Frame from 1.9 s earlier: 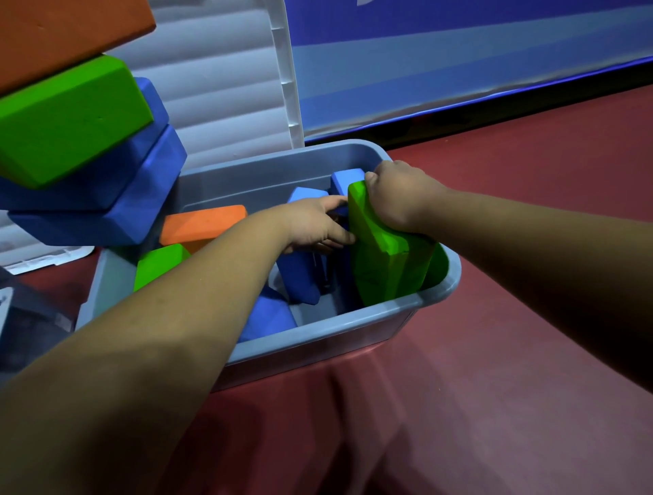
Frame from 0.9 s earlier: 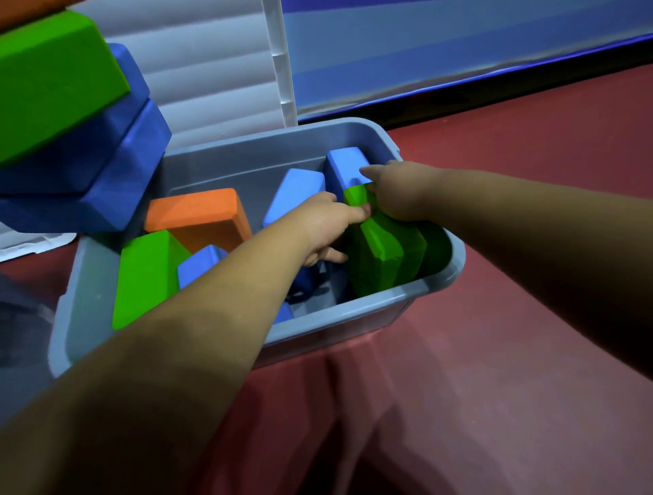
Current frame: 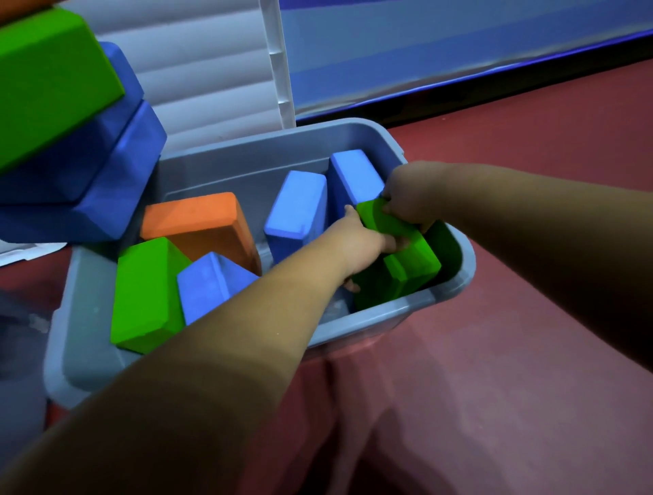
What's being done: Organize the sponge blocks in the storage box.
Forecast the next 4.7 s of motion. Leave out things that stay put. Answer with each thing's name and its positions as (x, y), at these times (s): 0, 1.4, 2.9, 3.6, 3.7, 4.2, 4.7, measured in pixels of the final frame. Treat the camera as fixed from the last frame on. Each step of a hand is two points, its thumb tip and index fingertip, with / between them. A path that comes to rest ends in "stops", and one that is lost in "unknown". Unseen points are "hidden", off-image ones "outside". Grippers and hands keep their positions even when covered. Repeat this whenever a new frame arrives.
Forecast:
green sponge block: (398, 250) (403, 262) (383, 272) stops
blue sponge block: (297, 214) (297, 214) (286, 218) (304, 223) (304, 222) (278, 185) (299, 186)
blue sponge block: (214, 286) (214, 286) (224, 306) (253, 290) (257, 289) (297, 272) (338, 256)
left hand: (420, 241)/(373, 210) (408, 251)/(358, 200) (218, 294)/(182, 293) (276, 298)/(242, 292) (283, 301)/(245, 296) (308, 223)/(284, 235) (333, 268)/(314, 257)
right hand: (385, 206)/(394, 211) (394, 233)/(388, 216) (292, 206)/(317, 190) (320, 208)/(328, 188) (318, 204)/(332, 201) (277, 166)/(311, 209) (320, 213)/(334, 207)

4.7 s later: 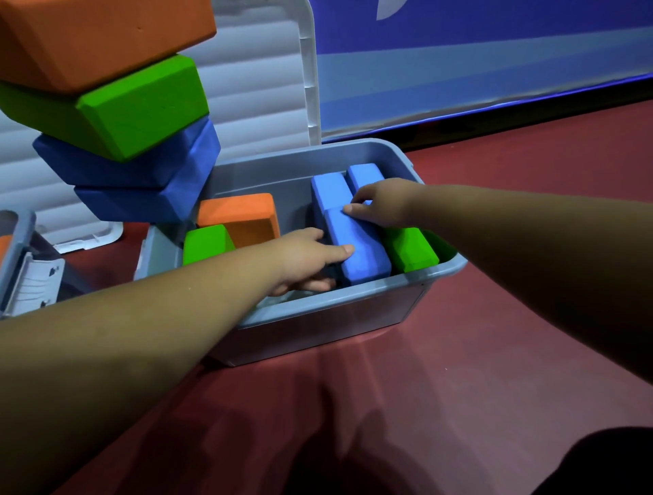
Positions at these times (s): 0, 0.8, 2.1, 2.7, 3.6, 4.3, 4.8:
orange sponge block: (241, 218) (241, 218) (266, 226) (291, 195) (301, 204) stops
green sponge block: (207, 246) (207, 246) (223, 268) (277, 255) (316, 258) (321, 264) (315, 262)
left hand: (354, 249)/(337, 244) (312, 256)/(305, 275) (254, 279)/(196, 243) (307, 281)/(257, 248) (347, 261)/(317, 279) (328, 248)/(310, 232) (317, 243)/(306, 245)
right hand: (345, 206)/(355, 206) (349, 214)/(379, 197) (260, 227)/(291, 198) (272, 198)/(316, 184) (316, 203)/(323, 201) (316, 229)/(323, 197) (314, 230)/(329, 209)

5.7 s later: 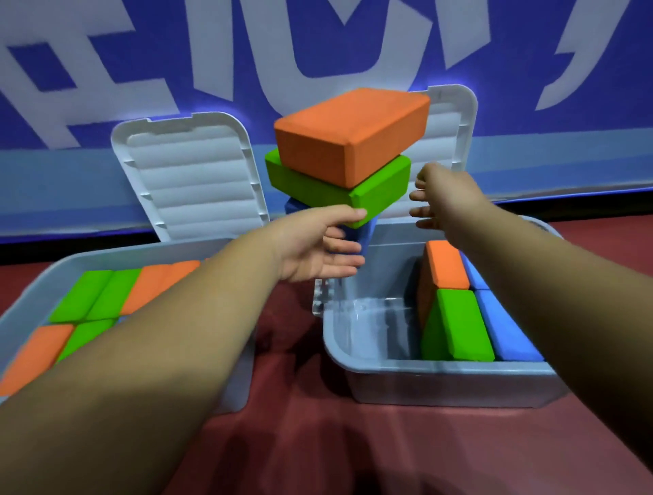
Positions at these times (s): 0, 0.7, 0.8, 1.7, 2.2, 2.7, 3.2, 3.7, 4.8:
orange sponge block: (352, 133) (347, 133) (348, 133) (462, 84) (515, 187) (497, 204) (461, 224) (435, 217) (417, 261)
green sponge block: (342, 189) (325, 188) (324, 189) (369, 135) (429, 213) (426, 281) (429, 309) (433, 313) (419, 326)
left hand: (366, 217)/(349, 240) (362, 197)/(360, 213) (362, 193)/(362, 211) (374, 149)/(342, 156) (469, 165)/(419, 169) (475, 219)/(424, 227) (470, 260)/(439, 241) (472, 279)/(430, 269) (426, 273)/(413, 275)
right hand: (423, 178)/(413, 185) (343, 117)/(367, 164) (342, 122)/(362, 165) (520, 78)/(506, 100) (566, 136)/(587, 148) (557, 147)/(564, 180) (490, 172)/(485, 198) (450, 204)/(449, 219) (422, 267)/(443, 247)

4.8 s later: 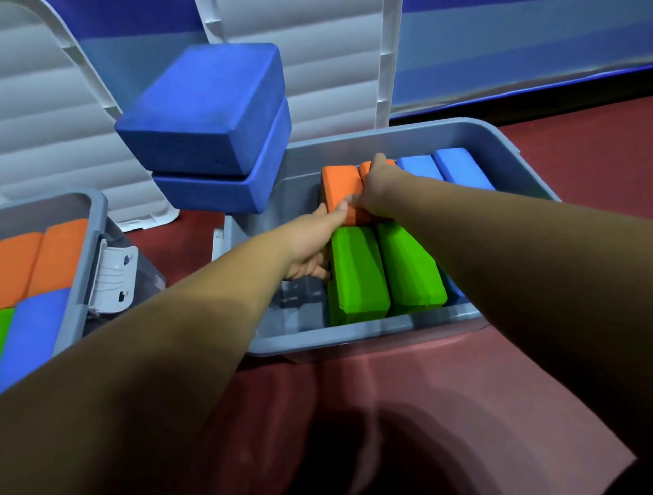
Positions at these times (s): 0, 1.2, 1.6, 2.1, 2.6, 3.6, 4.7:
orange sponge block: (344, 192) (338, 195) (328, 207) stops
blue sponge block: (204, 109) (204, 109) (204, 109) (204, 109) (217, 107) (333, 90) (282, 179)
blue sponge block: (225, 182) (225, 182) (225, 182) (230, 185) (235, 193) (219, 150) (312, 282)
left hand: (353, 207)/(341, 209) (348, 212)/(344, 240) (302, 176)/(310, 190) (91, 103)/(90, 117) (157, 154)/(171, 159) (196, 32)/(160, 50) (314, 172)/(302, 228)
right hand: (348, 199)/(374, 168) (366, 187)/(365, 183) (326, 131)/(316, 144) (253, 117)/(272, 141) (230, 107)/(266, 137) (380, 57)/(397, 83) (300, 171)/(301, 166)

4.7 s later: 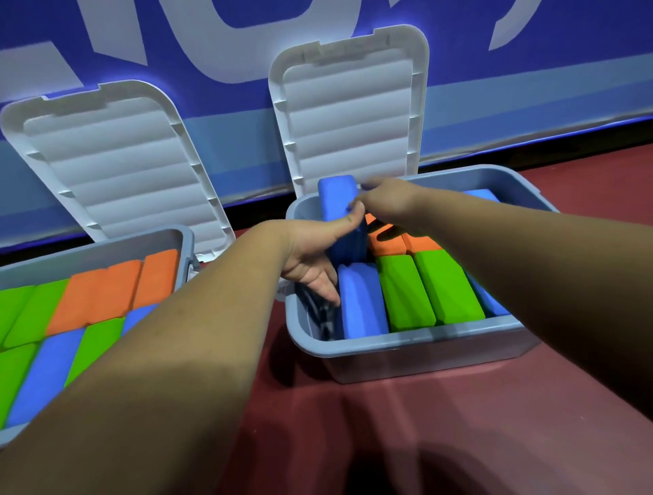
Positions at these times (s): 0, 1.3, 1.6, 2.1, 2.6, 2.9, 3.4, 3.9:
blue sponge block: (342, 214) (343, 230) (340, 234) (341, 236) (344, 236) (341, 230) stops
left hand: (370, 208)/(352, 255) (334, 230)/(318, 248) (338, 252)/(331, 269) (343, 255)/(323, 277) (350, 261)/(326, 279) (347, 256)/(333, 251) (389, 270)/(371, 250) (388, 283)/(373, 243)
right hand: (353, 209)/(352, 205) (353, 221)/(367, 213) (350, 233)/(364, 222) (349, 246)/(362, 232) (353, 249)/(363, 227) (371, 244)/(373, 235) (431, 243)/(428, 227) (415, 275)/(406, 234)

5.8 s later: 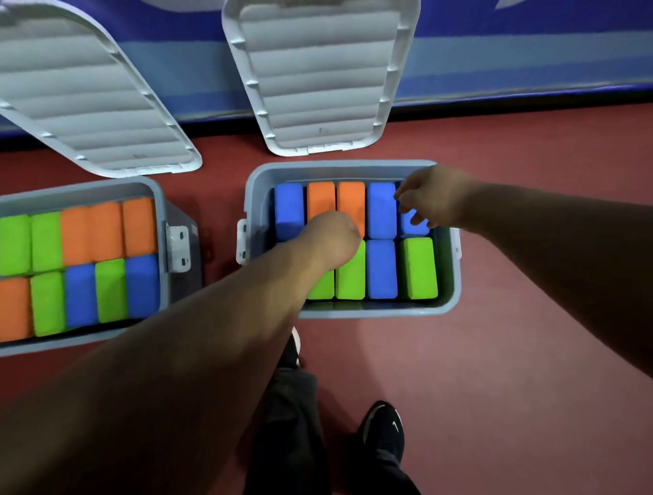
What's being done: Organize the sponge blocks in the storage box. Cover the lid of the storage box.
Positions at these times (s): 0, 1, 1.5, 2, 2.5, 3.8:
white plastic box lid: (319, 74) (319, 60) (328, 111) (357, 174) (375, 190) (358, 230)
left hand: (347, 238)/(353, 247) (244, 93)/(256, 89) (268, 68)/(275, 95) (285, 133)/(301, 150) (243, 199)/(270, 208) (247, 259)/(240, 233)
right hand: (409, 198)/(401, 204) (323, 30)/outside (315, 89)/(317, 80) (324, 168)/(339, 153) (278, 222)/(303, 204) (268, 232)/(272, 223)

